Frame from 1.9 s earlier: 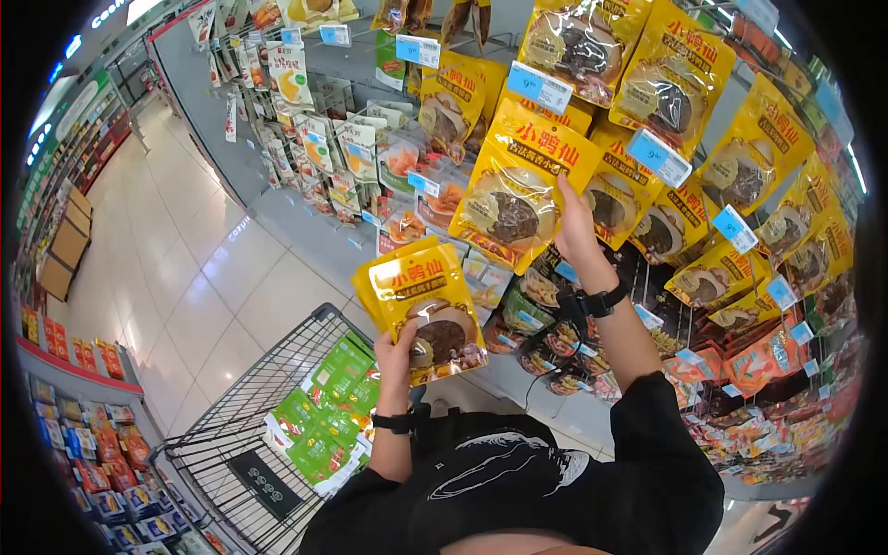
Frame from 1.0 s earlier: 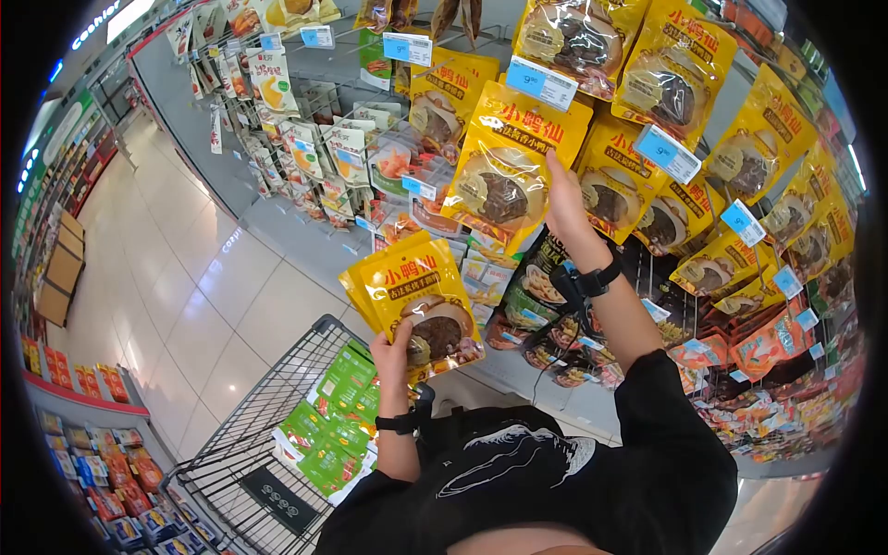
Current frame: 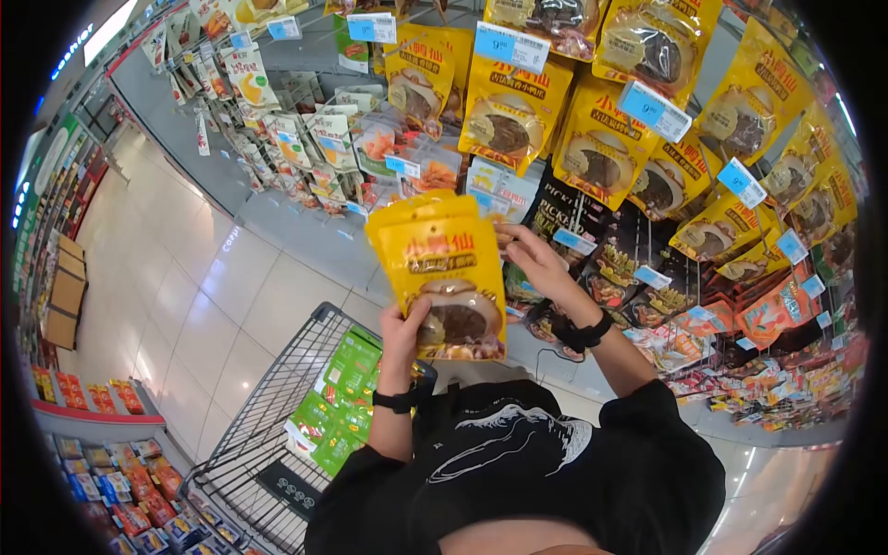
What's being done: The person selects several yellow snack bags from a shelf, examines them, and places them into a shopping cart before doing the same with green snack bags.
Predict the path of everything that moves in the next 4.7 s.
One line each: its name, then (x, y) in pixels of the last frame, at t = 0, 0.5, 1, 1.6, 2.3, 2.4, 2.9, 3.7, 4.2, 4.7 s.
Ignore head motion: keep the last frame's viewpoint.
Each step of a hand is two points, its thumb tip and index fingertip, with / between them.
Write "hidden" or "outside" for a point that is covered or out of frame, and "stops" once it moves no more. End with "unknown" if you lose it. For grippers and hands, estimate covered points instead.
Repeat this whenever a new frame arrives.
stack of yellow snack bags: (444, 277) (474, 270) (471, 274) (458, 279) (399, 286) (397, 287) (411, 276) (429, 279) (433, 277) (444, 280)
yellow duck snack bag: hidden hidden hidden hidden (507, 234) (512, 234) (505, 253) (537, 246) (536, 246) (523, 260)
left hand: (426, 301)/(429, 300) (460, 287)/(462, 289) (457, 291)/(460, 293) (439, 299)/(445, 288) (380, 310)/(384, 288) (380, 310)/(383, 288) (390, 315)/(393, 291) (405, 308)/(410, 282) (409, 305)/(416, 283) (421, 312)/(426, 289)
right hand: (510, 247)/(500, 229) (517, 276)/(519, 277) (526, 272)/(522, 274) (523, 264)/(508, 256) (539, 273)/(555, 231) (542, 272)/(565, 227) (522, 293)/(531, 257) (549, 285)/(561, 254) (550, 283)/(562, 255) (534, 294)/(545, 263)

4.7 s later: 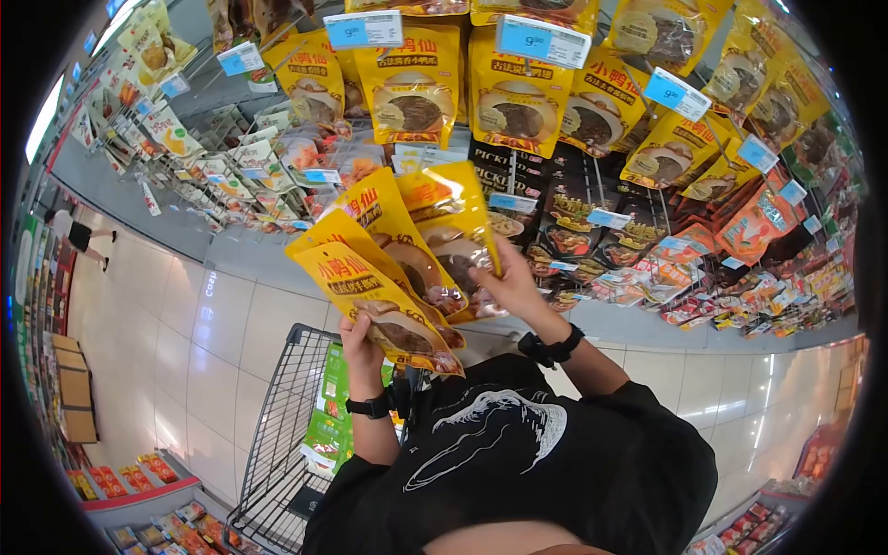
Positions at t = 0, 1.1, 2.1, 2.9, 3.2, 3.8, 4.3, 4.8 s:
stack of yellow snack bags: (379, 280) (412, 302) (401, 311) (429, 312) (395, 306) (381, 326) (348, 351) (436, 324)
yellow duck snack bag: hidden (398, 222) (378, 239) (411, 239) (469, 244) (467, 238) (456, 299) (492, 374)
left hand: (363, 318)/(365, 293) (395, 331)/(400, 315) (384, 330)/(388, 306) (410, 338)/(412, 319) (385, 333)/(383, 314) (371, 352)/(377, 341) (346, 382)/(349, 372) (435, 387)/(430, 372)
right hand: (472, 271)/(476, 235) (459, 286)/(447, 279) (468, 291)/(460, 261) (476, 284)/(465, 283) (511, 262)/(502, 258) (475, 274)/(471, 250) (471, 297)/(452, 285) (507, 362)/(495, 351)

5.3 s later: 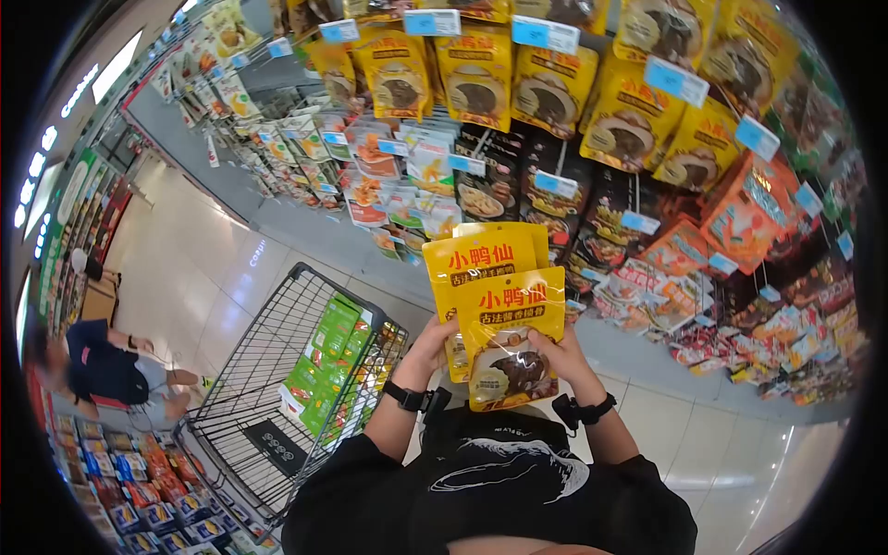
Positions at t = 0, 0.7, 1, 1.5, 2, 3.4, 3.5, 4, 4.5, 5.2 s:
stack of yellow snack bags: (479, 277) (496, 295) (475, 308) (500, 307) (561, 283) (579, 313) (576, 310) (547, 308) (494, 289) (479, 231)
yellow duck snack bag: (512, 339) (539, 354) (554, 338) (576, 327) (584, 346) (684, 334) (683, 332) (675, 306) (627, 251) (641, 102)
left hand: (461, 318)/(468, 302) (489, 329)/(497, 323) (472, 325)/(479, 316) (492, 320)/(497, 311) (546, 324)/(552, 317) (565, 318)/(572, 313) (561, 318)/(567, 312) (526, 313)/(533, 306) (472, 295)/(481, 290) (451, 229)/(464, 233)
right hand: (532, 332)/(527, 326) (558, 354)/(552, 352) (577, 340)/(569, 336) (601, 331)/(596, 323) (605, 356)/(593, 355) (707, 350)/(700, 339) (707, 346)/(700, 336) (700, 321)/(692, 311) (656, 260)/(648, 256) (679, 115)/(672, 107)

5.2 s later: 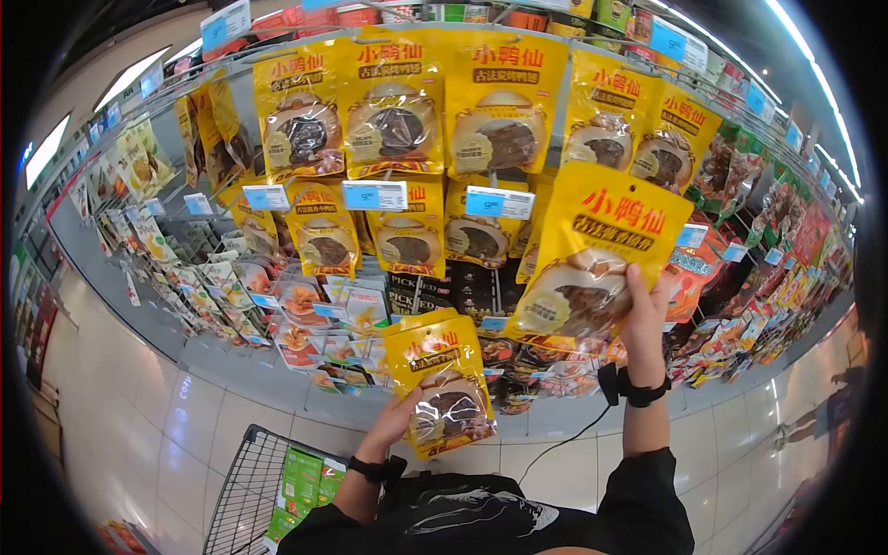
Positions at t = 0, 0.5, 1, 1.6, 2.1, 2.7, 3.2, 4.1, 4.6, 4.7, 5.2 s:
stack of yellow snack bags: (441, 384) (421, 368) (394, 385) (356, 375) (377, 386) (391, 386) (393, 389) (407, 386) (390, 388) (383, 388) (359, 387)
yellow duck snack bag: (597, 261) (489, 221) (379, 271) (411, 320) (426, 315) (446, 316) (454, 324) (511, 328) (462, 335) (451, 332) (408, 326)
left hand: (415, 391)/(426, 388) (397, 376)/(410, 373) (369, 376)/(382, 371) (341, 381)/(353, 375) (358, 388)/(368, 381) (370, 389)/(381, 384) (375, 389)/(386, 385) (383, 387)/(394, 384) (369, 394)/(379, 388) (364, 394)/(375, 389) (338, 392)/(351, 388)
right hand: (634, 268)/(625, 258) (541, 217)/(529, 205) (418, 255)/(407, 257) (441, 309)/(431, 304) (459, 306)/(449, 302) (476, 312)/(468, 308) (486, 319)/(476, 315) (539, 334)/(531, 328) (495, 331)/(487, 328) (485, 329)/(476, 326) (437, 319)/(430, 316)

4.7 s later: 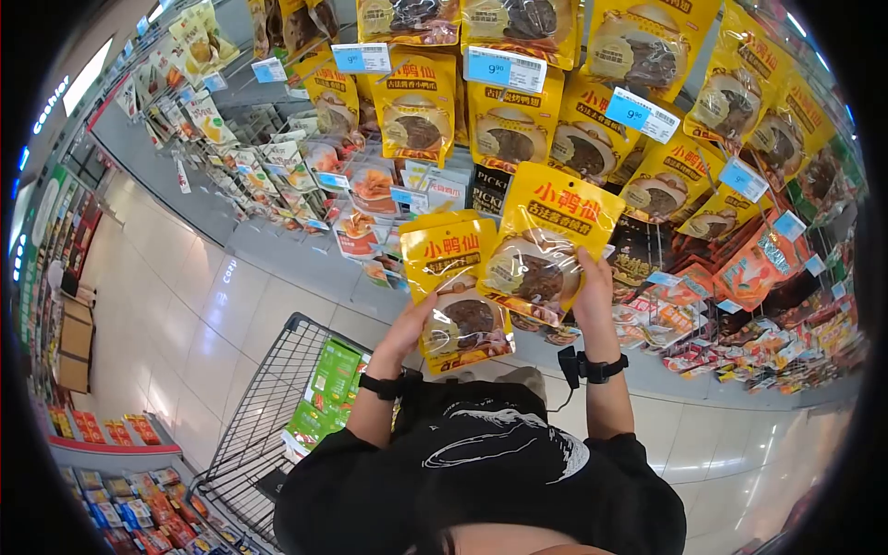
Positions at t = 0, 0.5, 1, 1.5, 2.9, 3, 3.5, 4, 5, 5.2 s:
stack of yellow snack bags: (455, 291) (429, 286) (384, 285) (358, 285) (348, 292) (346, 293) (346, 298) (387, 336) (566, 382) (574, 381)
yellow duck snack bag: (548, 244) (500, 227) (420, 216) (303, 148) (336, 108) stops
left hand: (434, 295)/(445, 291) (405, 289)/(418, 286) (367, 293)/(381, 287) (341, 298)/(353, 290) (333, 308)/(345, 300) (332, 308)/(345, 301) (332, 315)/(348, 306) (358, 356)/(374, 342) (568, 403)/(566, 392) (578, 404)/(574, 398)
right hand: (586, 249)/(576, 243) (537, 226)/(528, 221) (454, 204)/(449, 201) (322, 129)/(315, 130) (354, 101)/(351, 103) (349, 110)/(353, 106) (370, 277)/(360, 243) (421, 312)/(410, 297) (667, 379)/(664, 363) (668, 383)/(666, 367)

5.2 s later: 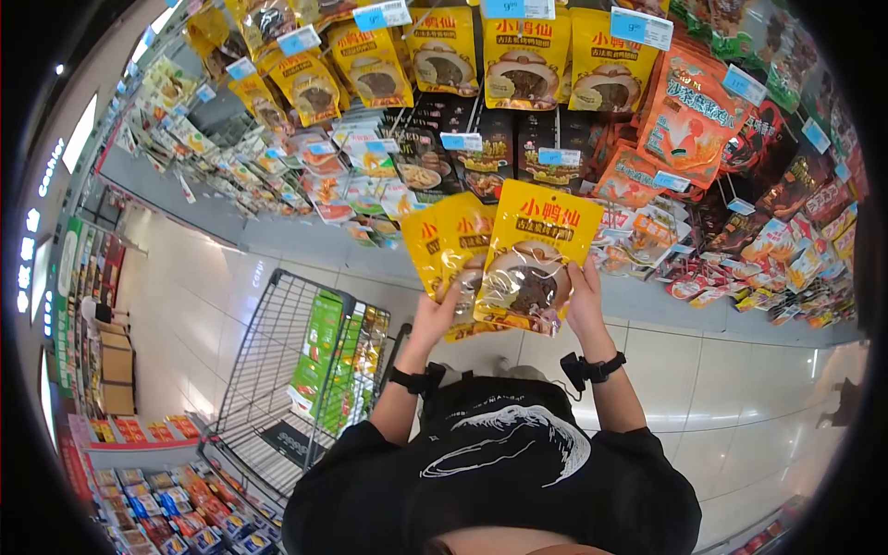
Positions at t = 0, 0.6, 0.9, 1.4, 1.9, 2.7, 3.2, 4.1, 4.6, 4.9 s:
stack of yellow snack bags: (448, 264) (414, 292) (414, 287) (432, 288) (442, 283) (422, 284) (419, 287) (441, 280) (470, 273) (458, 270)
yellow duck snack bag: (536, 258) (512, 261) (515, 250) (530, 253) (533, 257) (505, 260) (504, 269) (530, 273) (554, 275) (546, 271)
left hand: (455, 287)/(458, 284) (403, 309)/(411, 306) (403, 308)/(409, 301) (420, 309)/(423, 302) (431, 302)/(442, 301) (413, 306)/(425, 304) (410, 308)/(419, 302) (430, 303)/(435, 293) (453, 293)/(461, 287) (446, 290)/(456, 284)
right hand: (574, 263)/(570, 246) (547, 268)/(546, 249) (553, 258)/(552, 238) (568, 261)/(565, 242) (570, 265)/(569, 246) (542, 265)/(540, 248) (541, 273)/(538, 256) (562, 282)/(563, 265) (583, 288)/(581, 274) (575, 280)/(573, 266)

